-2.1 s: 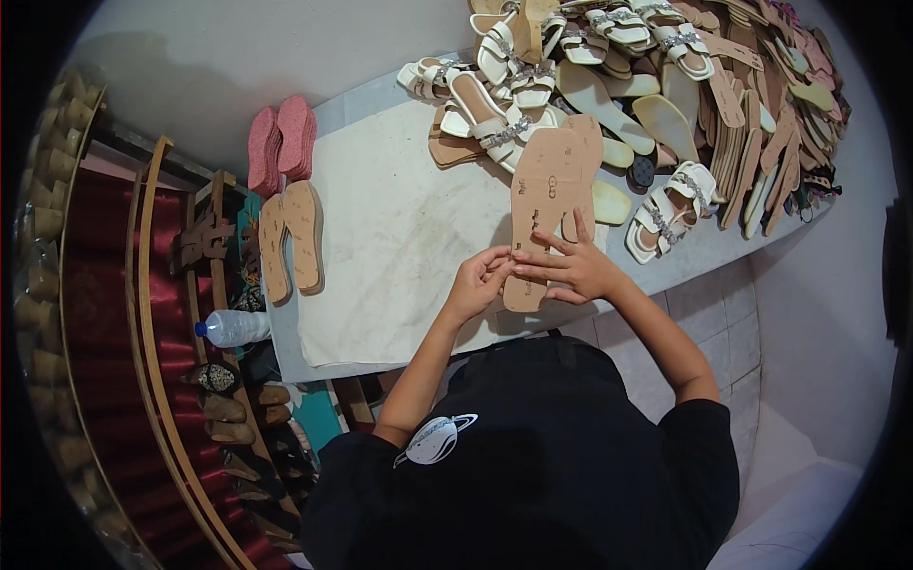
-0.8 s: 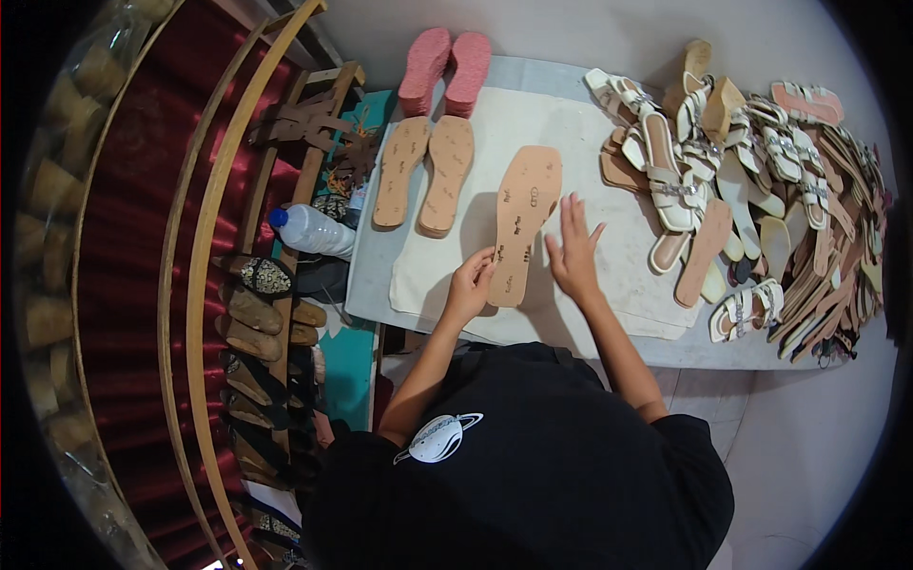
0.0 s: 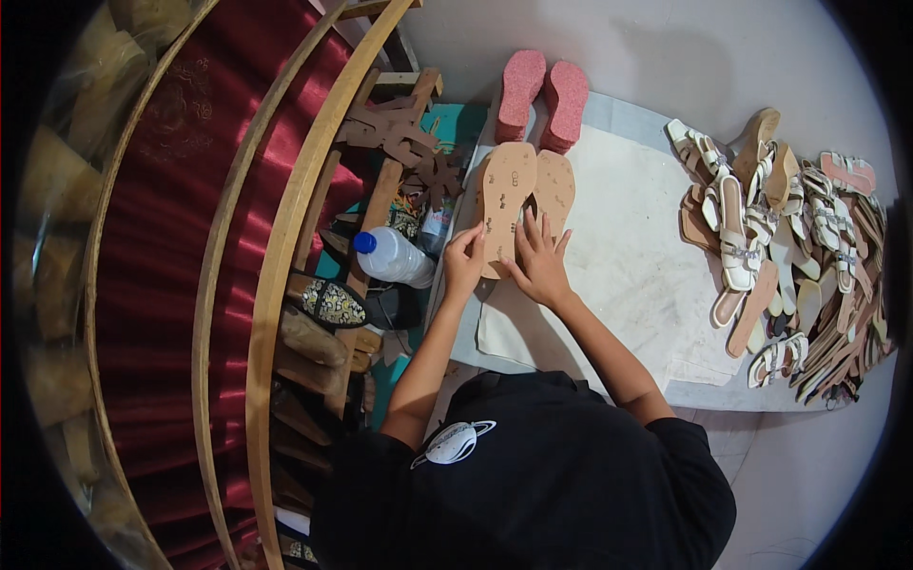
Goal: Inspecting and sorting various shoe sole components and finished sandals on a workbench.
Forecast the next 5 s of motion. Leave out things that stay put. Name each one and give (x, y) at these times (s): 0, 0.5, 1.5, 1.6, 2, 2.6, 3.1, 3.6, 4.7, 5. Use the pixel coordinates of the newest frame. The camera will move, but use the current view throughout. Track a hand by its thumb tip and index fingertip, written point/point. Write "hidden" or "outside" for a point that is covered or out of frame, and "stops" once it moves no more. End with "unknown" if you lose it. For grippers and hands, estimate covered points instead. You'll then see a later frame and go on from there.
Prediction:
tan printed insole: (753, 306) (753, 306) (753, 306) (753, 306) (753, 306) (753, 306) (753, 306) (753, 306) (710, 282) (681, 277)
left hand: (481, 236)/(482, 225) (474, 224)/(473, 215) (475, 228)/(473, 217) (473, 227)/(470, 213) (546, 251)/(548, 234) (683, 328)/(694, 314) (709, 348)/(731, 319) (687, 349)/(721, 324) (696, 319)/(695, 311) (666, 313)/(666, 303)
right hand: (505, 260)/(520, 223) (490, 245)/(511, 213) (490, 250)/(510, 216) (495, 250)/(512, 218) (569, 270)/(581, 244) (684, 339)/(699, 323) (714, 348)/(740, 338) (718, 344)/(743, 336) (675, 372)/(694, 344) (691, 349)/(707, 316)

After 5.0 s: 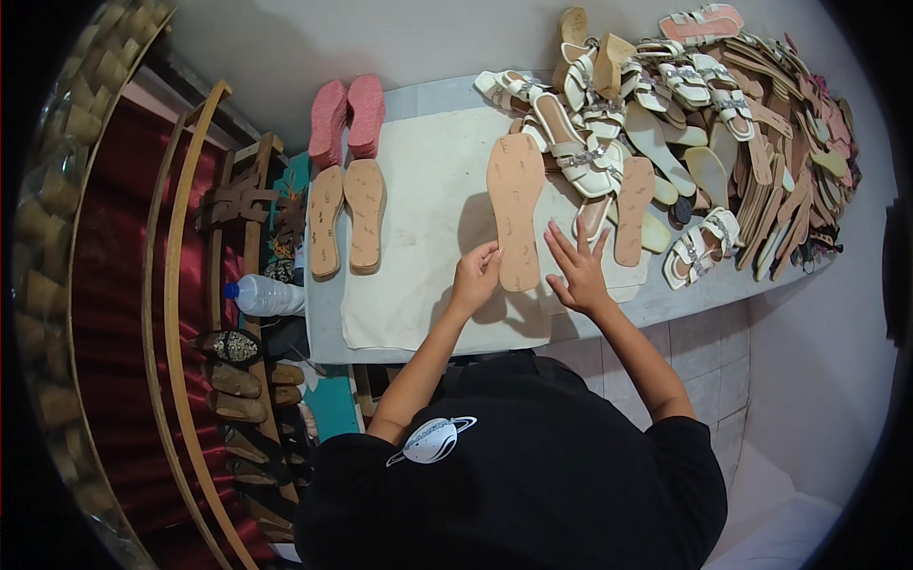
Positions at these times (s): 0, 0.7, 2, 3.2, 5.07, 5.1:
tan printed insole: (516, 211) (437, 242) (332, 220) (335, 219) (326, 219) (326, 219)
left hand: (500, 252)/(503, 242) (409, 284)/(415, 272) (327, 264)/(329, 257) (325, 254)/(322, 242) (568, 258)/(575, 231) (575, 260)/(582, 232)
right hand: (545, 275)/(544, 235) (439, 267)/(416, 244) (344, 261)/(344, 235) (342, 252)/(352, 226) (580, 268)/(599, 251) (587, 270)/(607, 253)

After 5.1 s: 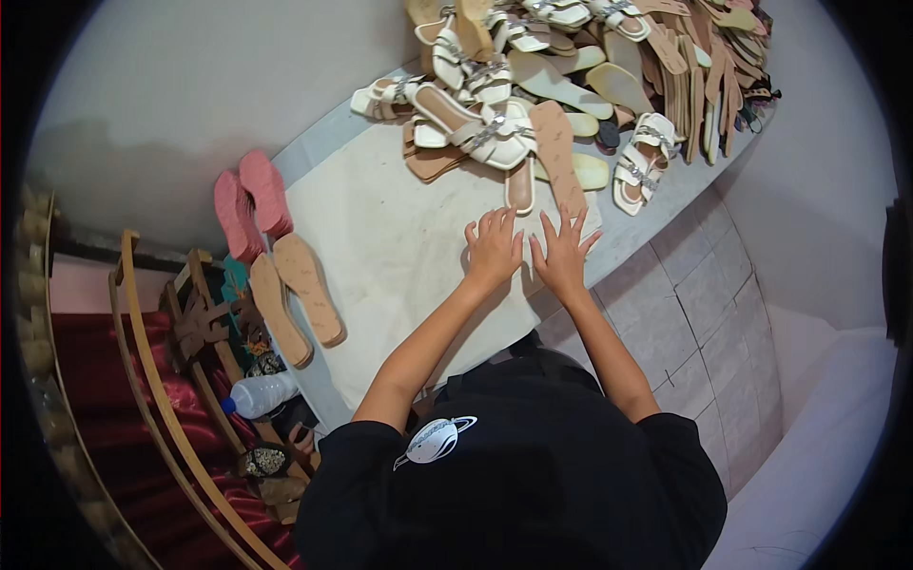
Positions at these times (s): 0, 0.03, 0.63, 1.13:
tan printed insole: (558, 157) (558, 157) (559, 157) (585, 159)
left hand: (516, 237)/(510, 208) (523, 235)/(518, 206) (557, 213)/(545, 182) (572, 198)/(566, 186)
right hand: (531, 242)/(542, 216) (539, 239)/(551, 214) (573, 219)/(583, 197) (588, 225)/(600, 205)

